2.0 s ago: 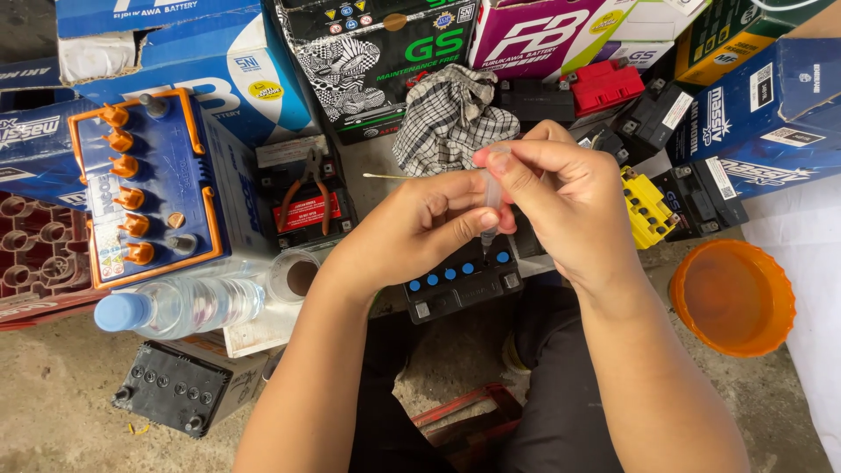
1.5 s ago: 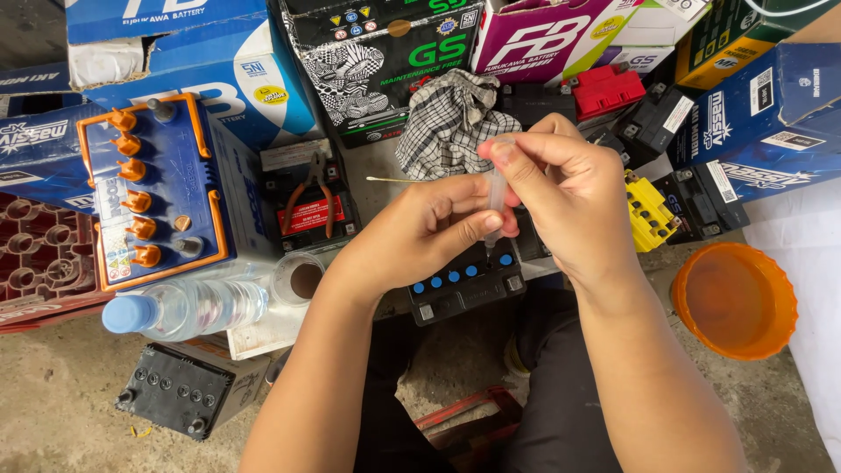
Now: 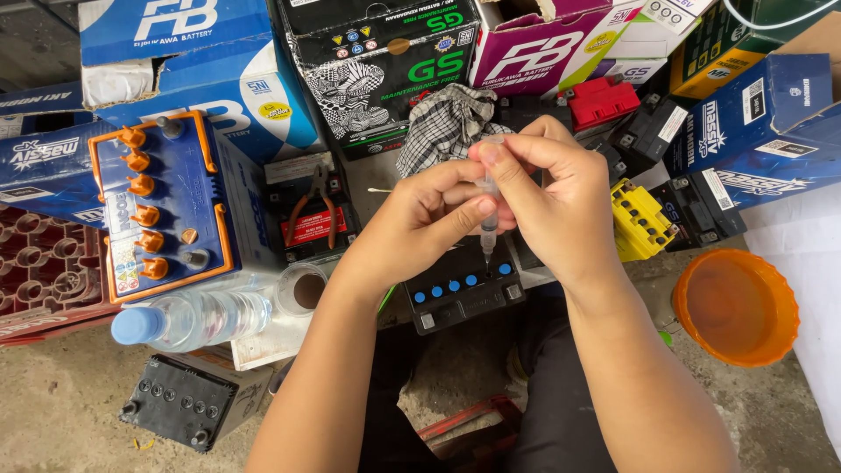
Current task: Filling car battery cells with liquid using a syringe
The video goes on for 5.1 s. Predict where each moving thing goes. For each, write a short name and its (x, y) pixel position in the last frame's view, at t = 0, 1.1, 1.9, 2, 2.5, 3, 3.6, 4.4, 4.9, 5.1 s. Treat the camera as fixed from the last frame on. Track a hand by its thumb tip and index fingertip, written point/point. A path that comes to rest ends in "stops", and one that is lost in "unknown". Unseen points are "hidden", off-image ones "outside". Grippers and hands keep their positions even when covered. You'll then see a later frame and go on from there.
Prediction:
left hand: (487, 214)/(500, 178) (494, 214)/(512, 178) (496, 215)/(515, 182) (496, 216)/(515, 182) (497, 219)/(515, 185) (492, 221)/(512, 190) (491, 222)/(514, 190) (490, 227)/(508, 190) (484, 219)/(505, 185) (483, 218)/(505, 185)
right hand: (488, 156)/(477, 149) (498, 122)/(482, 126) (501, 112)/(486, 116) (500, 112)/(485, 116) (499, 115)/(483, 116) (497, 123)/(480, 124) (497, 128)/(481, 123) (496, 147)/(491, 108) (534, 132)/(510, 104) (523, 140)/(495, 128)

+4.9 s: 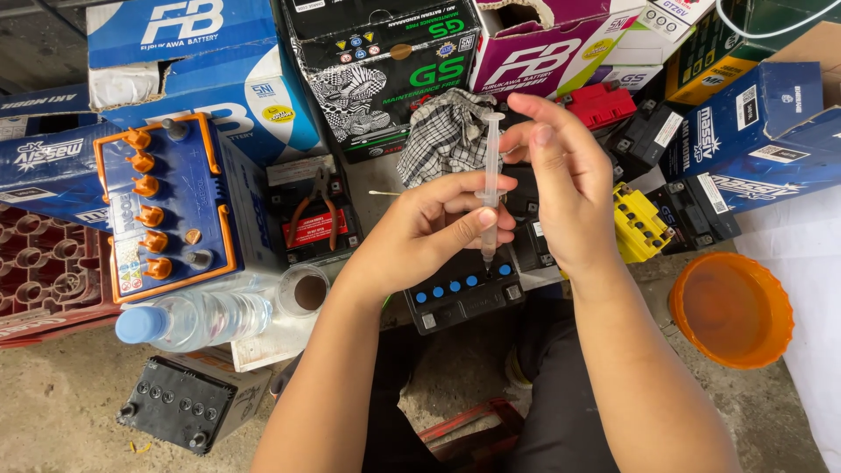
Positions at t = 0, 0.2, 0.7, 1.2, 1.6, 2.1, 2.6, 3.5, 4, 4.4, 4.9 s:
clear plastic syringe: (490, 197) (488, 197) (492, 201) (492, 202) (493, 202) (492, 203) (452, 177) (658, 348) (679, 360) (705, 362) (732, 358)
left hand: (486, 219)/(508, 187) (485, 218)/(507, 186) (489, 226)/(502, 196) (487, 229)/(494, 191) (487, 229)/(500, 188) (487, 231)/(500, 197) (465, 211)/(470, 161) (636, 350)/(685, 338) (665, 370)/(696, 355) (680, 381)/(718, 357) (668, 366)/(702, 328)
right hand: (537, 133)/(513, 106) (526, 142)/(498, 130) (495, 132)/(463, 131) (497, 120)/(468, 126) (495, 122)/(467, 127) (492, 128)/(463, 133) (566, 180)/(574, 133) (582, 385)/(693, 298) (609, 396)/(717, 314) (625, 392)/(731, 326) (670, 347)/(743, 329)

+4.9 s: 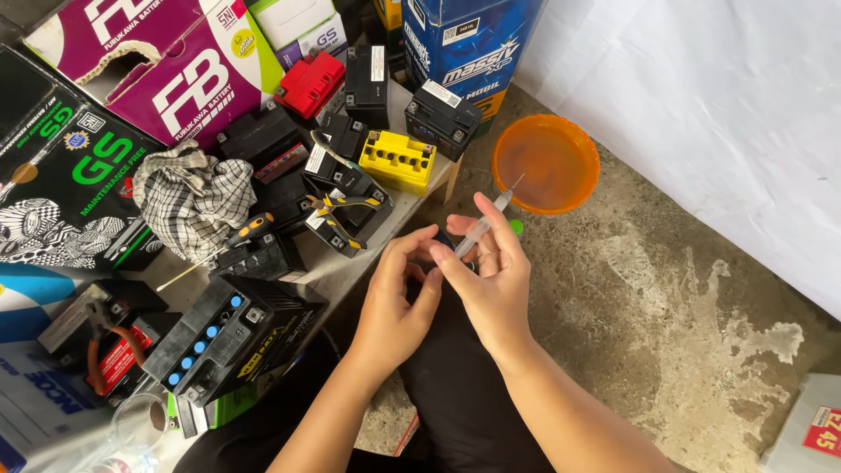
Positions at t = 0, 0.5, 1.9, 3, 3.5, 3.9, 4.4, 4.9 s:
clear plastic syringe: (480, 227) (479, 229) (484, 225) (488, 221) (422, 223) (260, 226) (155, 266) (150, 283)
left hand: (438, 271)/(434, 224) (434, 271)/(434, 235) (429, 269)/(428, 235) (432, 266)/(434, 235) (364, 265)/(369, 240) (47, 278)/(6, 259) (107, 274)/(76, 243) (130, 277)/(71, 256)
right hand: (430, 254)/(478, 197) (446, 242)/(464, 207) (467, 232)/(462, 215) (467, 233)/(460, 223) (432, 240)/(416, 202) (276, 174)/(256, 206) (123, 217)/(146, 259) (118, 255)/(119, 281)

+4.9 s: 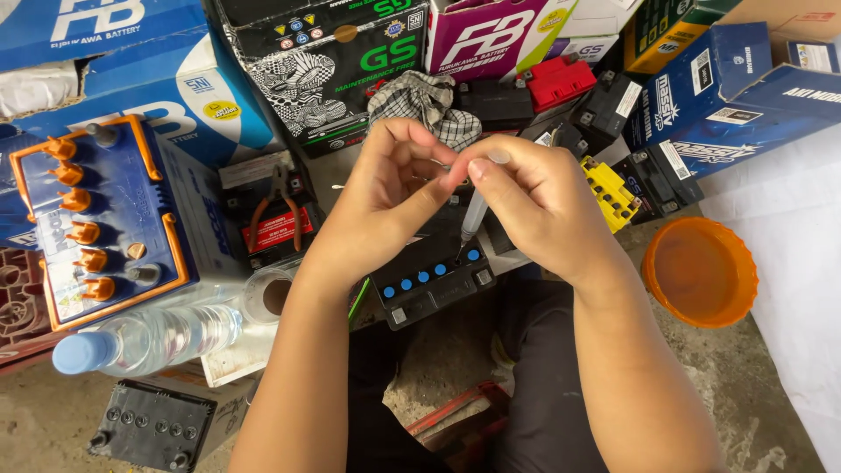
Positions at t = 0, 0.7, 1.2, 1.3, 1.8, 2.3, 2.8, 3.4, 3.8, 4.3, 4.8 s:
clear plastic syringe: (478, 205) (467, 196) (466, 200) (466, 201) (462, 204) (466, 201) (464, 203) (460, 204) (458, 199) (458, 193) (456, 190)
left hand: (451, 188)/(432, 148) (458, 216)/(456, 134) (457, 218)/(455, 136) (457, 222)/(454, 137) (467, 230)/(457, 134) (466, 223)/(470, 143) (464, 225)/(468, 181) (462, 231)/(475, 195) (460, 223)/(474, 186) stops
right hand: (476, 170)/(454, 189) (466, 173)/(444, 170) (464, 171)/(443, 183) (465, 173)/(443, 185) (452, 188)/(443, 170) (463, 180)/(450, 165) (459, 181)/(443, 168) (456, 186)/(437, 178) (451, 177)/(437, 162) (451, 165)/(438, 155) (449, 158)/(435, 150)

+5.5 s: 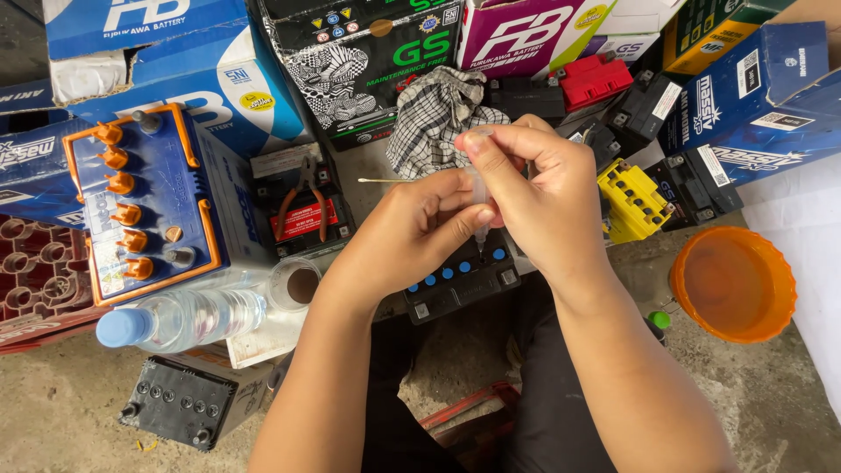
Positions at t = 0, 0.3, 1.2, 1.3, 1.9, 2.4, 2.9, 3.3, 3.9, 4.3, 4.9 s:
left hand: (484, 222)/(494, 197) (485, 223)/(495, 197) (465, 189)/(486, 159) (446, 163)/(480, 164) (464, 165)/(489, 166) (461, 166)/(485, 163) (469, 173)/(498, 169) (471, 172)/(502, 170) (474, 172)/(502, 169) stops
right hand: (473, 146)/(459, 143) (473, 137)/(460, 138) (470, 134)/(460, 126) (466, 136)/(457, 126) (469, 133)/(458, 127) (467, 129)/(455, 127) (480, 112)/(466, 116) (483, 103)/(470, 99) (483, 94)/(468, 91) (480, 94)/(462, 96) (485, 107)/(463, 104)

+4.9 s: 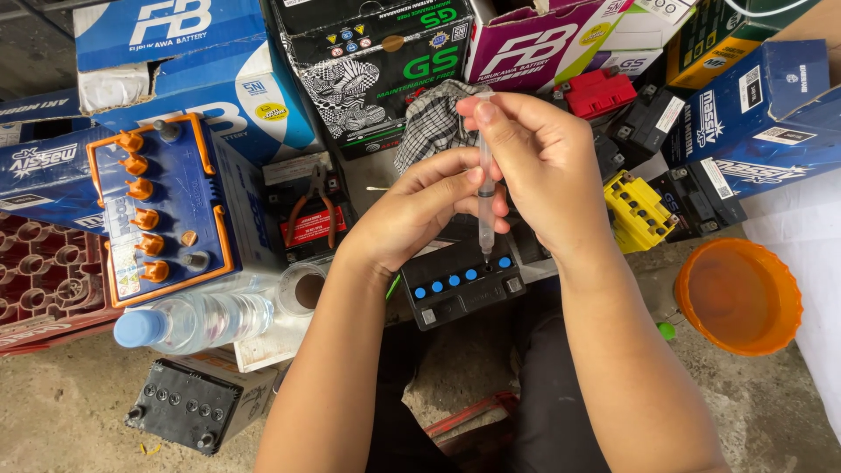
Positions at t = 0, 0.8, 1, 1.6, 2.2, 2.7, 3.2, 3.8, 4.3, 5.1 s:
right hand: (483, 112)/(463, 108) (489, 100)/(469, 107) (490, 100)/(470, 107) (489, 102)/(471, 99) (483, 103)/(461, 106) (481, 124)/(456, 119) (490, 109)/(462, 120) (497, 101)/(468, 111) stops

